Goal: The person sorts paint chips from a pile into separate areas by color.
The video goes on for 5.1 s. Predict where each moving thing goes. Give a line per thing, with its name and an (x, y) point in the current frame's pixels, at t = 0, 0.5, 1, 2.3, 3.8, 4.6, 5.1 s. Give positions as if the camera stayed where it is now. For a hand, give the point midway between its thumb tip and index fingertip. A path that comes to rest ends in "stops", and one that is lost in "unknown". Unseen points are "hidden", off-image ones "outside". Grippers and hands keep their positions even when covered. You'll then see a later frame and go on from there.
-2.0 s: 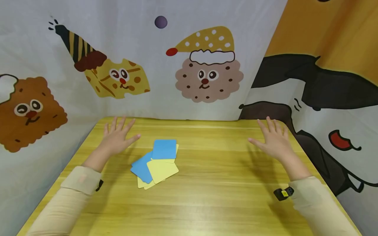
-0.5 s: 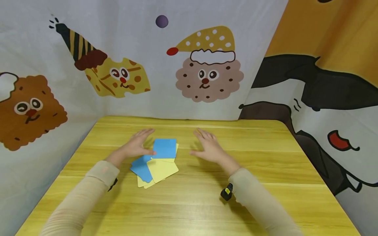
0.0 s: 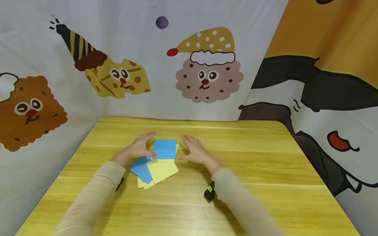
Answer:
blue square paint chip: (165, 149) (165, 149) (165, 150) (166, 148) (183, 151) (204, 155) (217, 155)
left hand: (157, 144) (159, 147) (161, 149) (162, 148) (179, 153) (201, 156) (213, 155)
right hand: (179, 147) (173, 150) (171, 149) (174, 148) (192, 152) (213, 156) (225, 155)

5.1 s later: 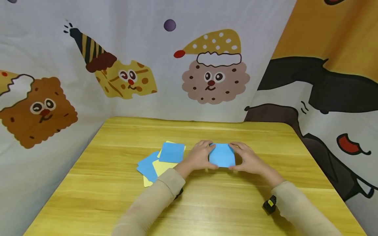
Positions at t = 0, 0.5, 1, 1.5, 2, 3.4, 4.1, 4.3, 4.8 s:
left hand: (218, 156) (222, 153) (223, 151) (223, 152) (223, 152) (212, 153) (194, 158) (186, 156) (172, 154)

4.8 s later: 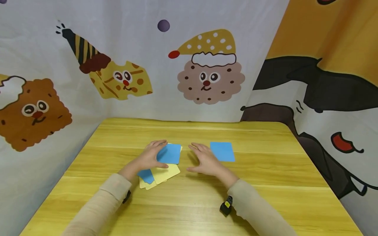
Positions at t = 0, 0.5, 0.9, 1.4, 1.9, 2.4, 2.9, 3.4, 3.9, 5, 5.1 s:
blue square paint chip: (169, 154) (169, 154) (169, 154) (167, 153) (167, 153) (168, 153) (171, 154) (177, 156) (186, 158) (214, 155) (215, 154)
left hand: (168, 154) (163, 153) (163, 151) (164, 152) (164, 152) (165, 152) (167, 154) (172, 156) (182, 158) (209, 155) (211, 154)
right hand: (188, 157) (181, 157) (176, 155) (176, 154) (176, 154) (176, 154) (180, 155) (186, 156) (196, 159) (224, 157) (225, 156)

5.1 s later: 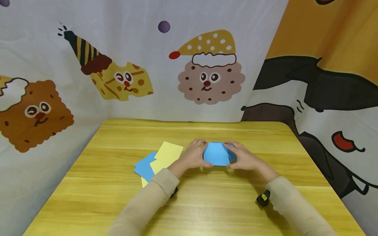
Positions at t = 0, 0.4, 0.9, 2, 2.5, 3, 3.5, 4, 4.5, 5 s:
blue square paint chip: (216, 154) (222, 151) stops
left hand: (212, 154) (217, 151) (220, 150) (221, 151) (220, 151) (221, 152) (214, 153) (195, 155) (174, 152) (165, 150)
right hand: (226, 156) (231, 152) (233, 151) (232, 152) (235, 151) (231, 152) (223, 155) (207, 156) (193, 156) (186, 154)

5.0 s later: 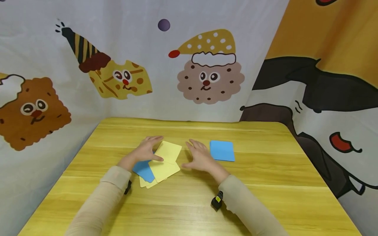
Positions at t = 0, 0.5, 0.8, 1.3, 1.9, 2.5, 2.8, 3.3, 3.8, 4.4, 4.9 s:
yellow square paint chip: (168, 152) (168, 152) (168, 152) (167, 152) (168, 152) (170, 153) (172, 155) (179, 160) (190, 164) (205, 171) (217, 176)
left hand: (164, 149) (162, 149) (164, 149) (165, 150) (166, 151) (168, 153) (170, 154) (176, 159) (187, 165) (202, 172) (213, 175)
right hand: (184, 154) (176, 154) (174, 154) unknown

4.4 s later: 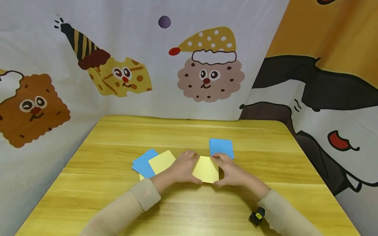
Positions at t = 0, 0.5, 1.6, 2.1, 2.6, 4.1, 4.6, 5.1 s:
yellow square paint chip: (206, 169) (217, 174) (224, 176) (228, 173) stops
yellow square paint chip: (162, 163) (162, 163) (162, 163) (162, 163) (162, 163) (162, 163) (162, 163) (168, 170)
left hand: (202, 170) (212, 173) (219, 176) (217, 172) (207, 167) (161, 168) stops
right hand: (213, 171) (225, 174) (232, 177) (230, 174) (222, 170) (181, 165) (172, 165) (170, 164)

